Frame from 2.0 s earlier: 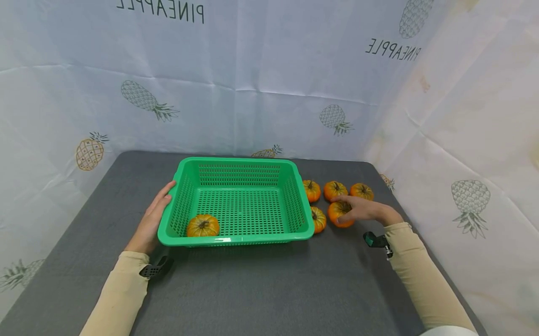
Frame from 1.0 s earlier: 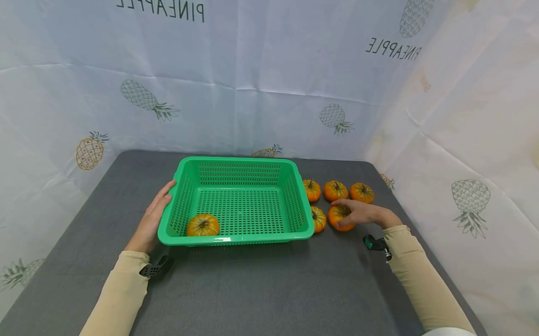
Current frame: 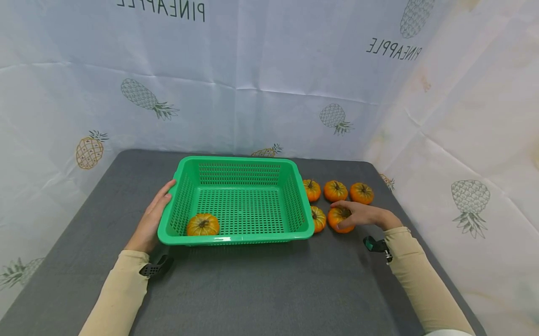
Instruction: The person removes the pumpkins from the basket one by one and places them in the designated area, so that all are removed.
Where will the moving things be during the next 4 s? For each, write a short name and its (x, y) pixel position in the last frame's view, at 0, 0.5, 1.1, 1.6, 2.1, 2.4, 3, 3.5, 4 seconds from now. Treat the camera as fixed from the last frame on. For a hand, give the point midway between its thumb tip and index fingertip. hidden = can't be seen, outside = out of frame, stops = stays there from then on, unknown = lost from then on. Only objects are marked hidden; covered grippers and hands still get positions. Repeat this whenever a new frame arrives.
right hand: (334, 218) (333, 216) (333, 197) (329, 183) (324, 177) (316, 177) (301, 171) (286, 169) (270, 167)

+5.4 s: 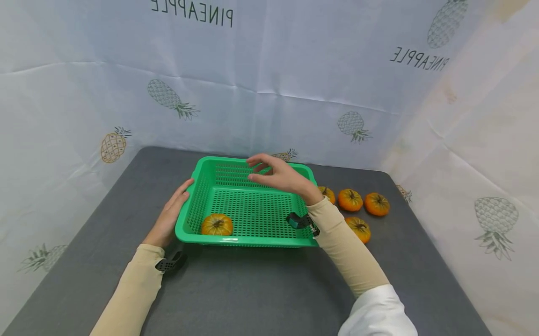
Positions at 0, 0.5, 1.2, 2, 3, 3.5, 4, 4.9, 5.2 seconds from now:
small yellow-orange pumpkin: (216, 226) (216, 226) (216, 226) (216, 226) (226, 226) (225, 226) (227, 215) (230, 208) (231, 208)
right hand: (247, 171) (230, 171) (215, 190) (212, 213) (217, 227) (216, 232) (218, 218) (222, 216) (223, 216)

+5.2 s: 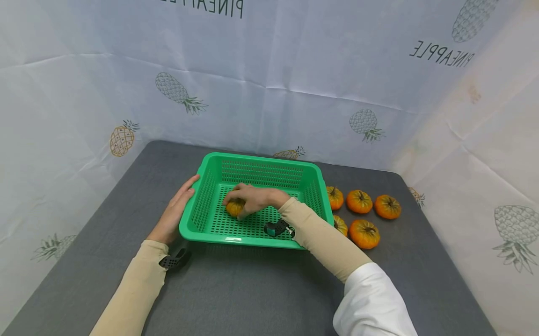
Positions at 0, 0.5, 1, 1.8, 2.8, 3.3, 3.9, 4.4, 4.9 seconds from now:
small yellow-orange pumpkin: (237, 206) (237, 206) (238, 206) (243, 203) (270, 195) (281, 189) (288, 178) (290, 170) (298, 165)
right hand: (228, 214) (229, 214) (229, 214) (234, 209) (261, 201) (272, 194) (278, 180) (279, 169) (287, 162)

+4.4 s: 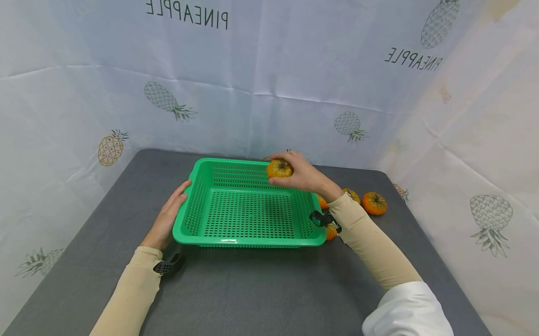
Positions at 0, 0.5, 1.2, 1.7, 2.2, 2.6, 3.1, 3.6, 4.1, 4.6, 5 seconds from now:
small yellow-orange pumpkin: (280, 171) (287, 166) (303, 162) (317, 161) (328, 164) (338, 166) (348, 170) (359, 177) (368, 182) (376, 188) (382, 193)
right hand: (269, 171) (276, 163) (293, 156) (308, 157) (320, 160) (329, 161) (341, 166) (351, 171) (361, 176) (369, 181) (376, 187)

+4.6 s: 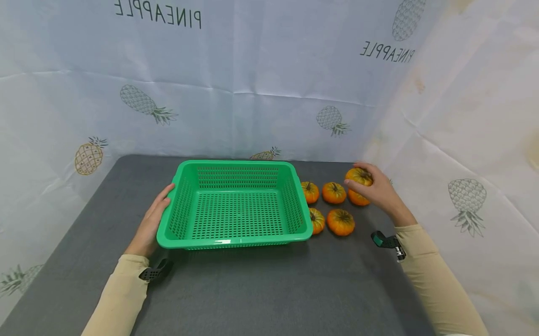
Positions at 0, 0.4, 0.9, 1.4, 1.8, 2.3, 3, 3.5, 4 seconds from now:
small yellow-orange pumpkin: (359, 179) (365, 183) (370, 191) (372, 195) (373, 199) (374, 203) (374, 212) (371, 216) (371, 218)
right hand: (352, 173) (358, 178) (364, 185) (367, 189) (369, 192) (370, 198) (371, 206) (368, 211) (367, 212)

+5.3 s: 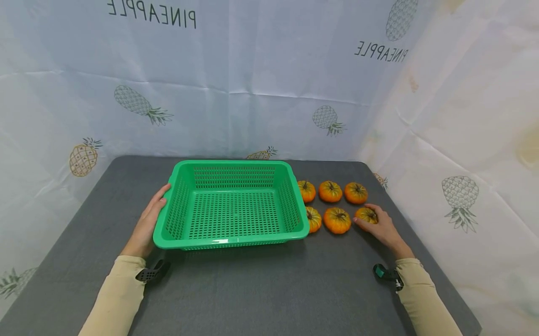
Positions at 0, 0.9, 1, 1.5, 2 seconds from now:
right hand: (363, 213) (367, 212) (367, 212) (372, 206) (378, 192)

